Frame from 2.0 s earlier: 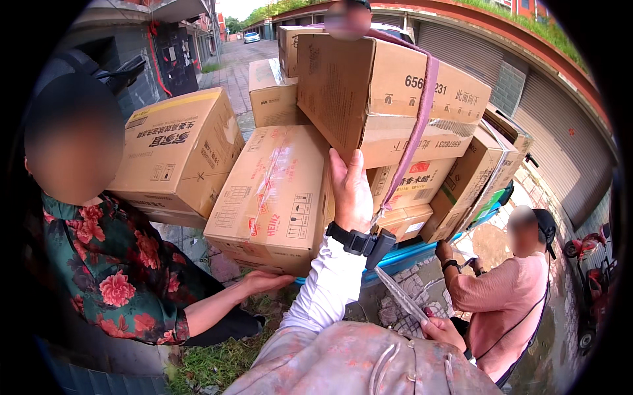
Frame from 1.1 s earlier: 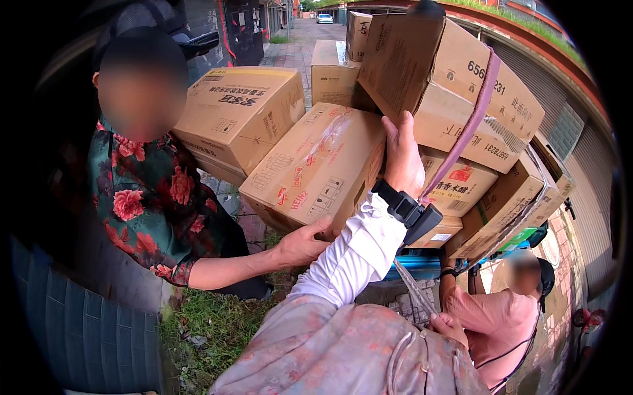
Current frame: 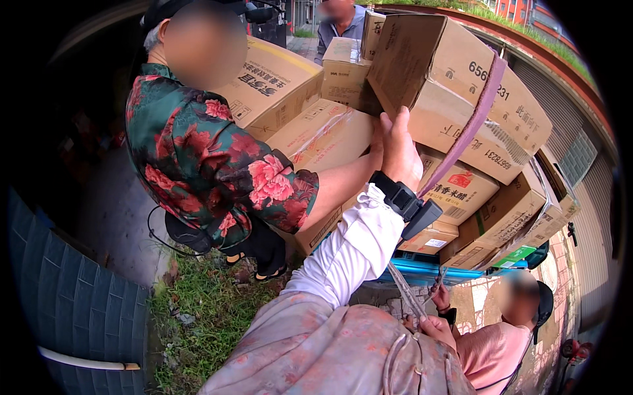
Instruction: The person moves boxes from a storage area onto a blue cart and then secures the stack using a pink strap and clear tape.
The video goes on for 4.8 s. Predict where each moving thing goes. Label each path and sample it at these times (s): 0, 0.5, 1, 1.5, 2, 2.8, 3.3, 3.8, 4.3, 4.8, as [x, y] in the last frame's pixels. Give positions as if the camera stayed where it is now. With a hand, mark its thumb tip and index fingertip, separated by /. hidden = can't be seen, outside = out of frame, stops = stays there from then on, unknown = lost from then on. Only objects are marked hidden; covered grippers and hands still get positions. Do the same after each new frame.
cardboard box marked 65678231: [453, 94] [455, 92] [457, 96] [462, 95] [467, 100] [470, 102] [468, 101] [470, 106] [469, 104] [465, 102]
left hand: [402, 107]/[392, 108] [396, 107]/[400, 108] [399, 111]/[403, 111] [398, 103]/[403, 101] [401, 102]/[405, 101] [400, 104]/[405, 102] [403, 107]/[407, 103] [399, 103]/[406, 101] [400, 104]/[407, 103] [396, 107]/[401, 103]

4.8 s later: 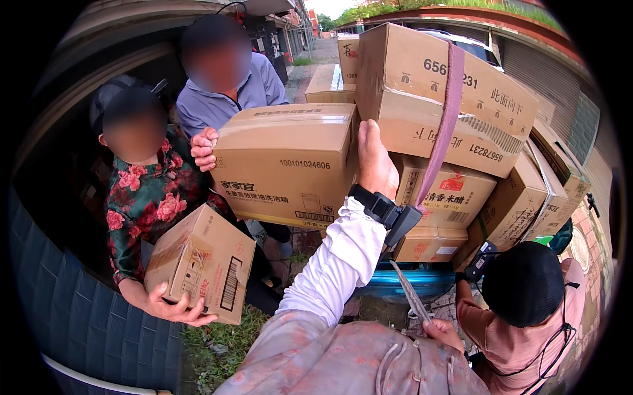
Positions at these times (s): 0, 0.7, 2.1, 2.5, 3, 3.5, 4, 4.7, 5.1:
pink strap with grey-white tail: [418, 205] [420, 203] [437, 180] [438, 177] [419, 201] [415, 213] [409, 212] [407, 216] [406, 220]
cardboard box marked 65678231: [439, 99] [441, 95] [439, 93] [432, 101] [432, 88] [446, 116] [435, 127] [432, 126] [427, 127]
left hand: [366, 120]/[374, 115] [373, 117]/[379, 118] [389, 120]/[377, 123] [390, 121]/[375, 125] [381, 123]/[367, 126] [363, 157]/[350, 137] [393, 159]/[357, 123] [393, 159]/[361, 125] [394, 158]/[362, 125]
right hand: [425, 323]/[426, 337] [421, 324]/[422, 338] [417, 324]/[419, 338] [417, 325]/[418, 339] [413, 329]/[416, 343] [408, 333]/[409, 348] [404, 346]/[408, 356] [404, 357]/[401, 371] [398, 365]/[394, 379]

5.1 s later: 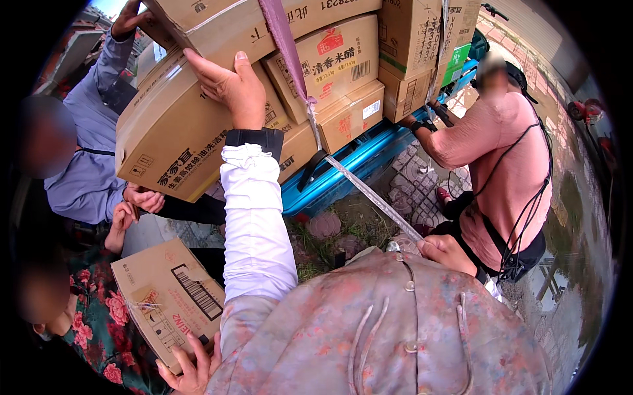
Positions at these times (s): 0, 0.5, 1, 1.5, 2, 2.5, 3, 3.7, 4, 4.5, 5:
pink strap with grey-white tail: [310, 103] [308, 106] [307, 104] [307, 101] [299, 63] [296, 72] [307, 83] [314, 118] [318, 118] [328, 118] [322, 138]
left hand: [243, 54]/[186, 53] [252, 76]/[199, 78] [363, 167]/[364, 175] [349, 163]/[357, 181] [351, 158]/[359, 177] [360, 149]/[363, 169] [358, 144]/[360, 162] [370, 187]/[370, 173] [318, 180]/[312, 168] [330, 160]/[332, 157] [320, 157]/[326, 159]
right hand: [420, 244]/[428, 259] [421, 230]/[429, 247] [379, 148]/[387, 162] [298, 55]/[295, 64] [301, 57]/[299, 80] [298, 64]/[298, 83] [307, 69]/[299, 82] [358, 167]/[354, 166] [350, 167]/[348, 171] [335, 163]/[332, 166] [337, 168]/[331, 171]

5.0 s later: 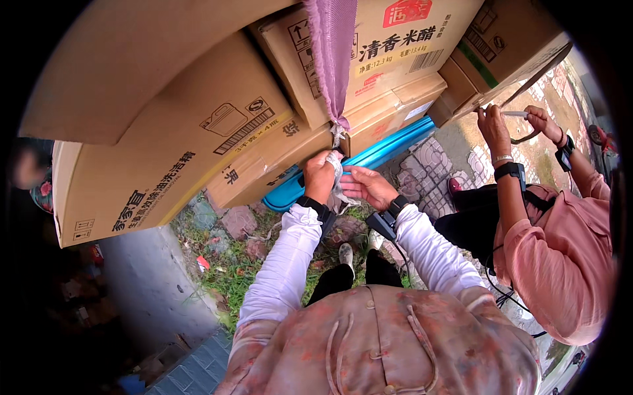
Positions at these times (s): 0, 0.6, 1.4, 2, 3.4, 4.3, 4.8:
pink strap with grey-white tail: [338, 126] [345, 130] [361, 123] [356, 127] [370, 119] [342, 118] [353, 122]
left hand: [334, 155]/[341, 157] [332, 159]/[335, 155] [290, 196]/[288, 191] [328, 177]/[319, 160] [380, 218]/[377, 208] [373, 205]/[371, 194] [336, 163]/[338, 160]
right hand: [354, 170]/[345, 170] [338, 158]/[339, 159] [340, 157]/[342, 159] [339, 156]/[339, 158] [340, 156]/[340, 154] [407, 235]/[398, 242] [371, 167]/[368, 160]

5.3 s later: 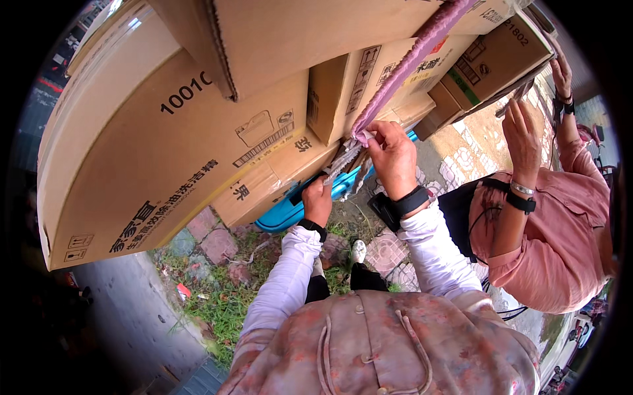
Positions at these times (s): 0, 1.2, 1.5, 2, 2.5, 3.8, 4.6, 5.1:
pink strap with grey-white tail: [358, 136] [356, 151] [352, 147] [347, 147] [343, 139] [343, 137] [351, 137] [351, 134]
left hand: [330, 178]/[329, 177] [324, 182]/[327, 179] [320, 182]/[323, 179] [317, 183]/[321, 181] [322, 185]/[322, 183] [344, 202]/[350, 189] [328, 171]/[330, 166] [327, 167]/[326, 158]
right hand: [366, 142]/[370, 130] [333, 180]/[337, 152] [323, 179]/[336, 157] [333, 169]/[339, 153] [340, 187]/[339, 185] [372, 256]/[367, 257] [379, 165]/[376, 155] [357, 139]/[357, 133]

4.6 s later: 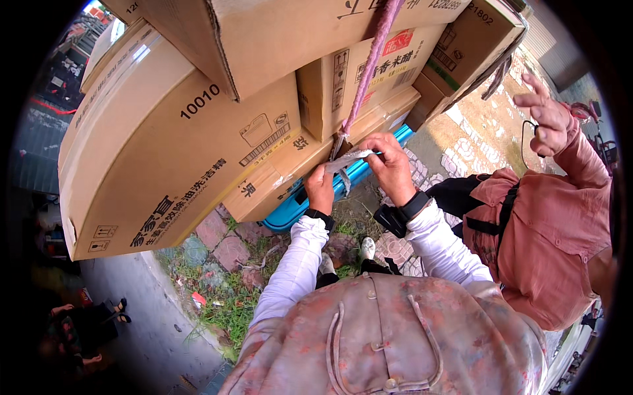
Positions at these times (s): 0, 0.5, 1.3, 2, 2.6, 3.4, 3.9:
pink strap with grey-white tail: [343, 134] [343, 132] [342, 146] [332, 146] [327, 139] stops
left hand: [327, 168]/[328, 164] [325, 164]/[324, 157] [327, 166]/[324, 151] [329, 168]/[334, 165] [323, 166]/[320, 158] [327, 158]/[324, 143] [322, 155]/[323, 149]
right hand: [370, 156]/[365, 147] [347, 135]/[347, 129] [334, 171]/[330, 137] [341, 168]/[333, 166] [334, 185]/[338, 185] [333, 157]/[330, 158] [332, 155]/[334, 160]

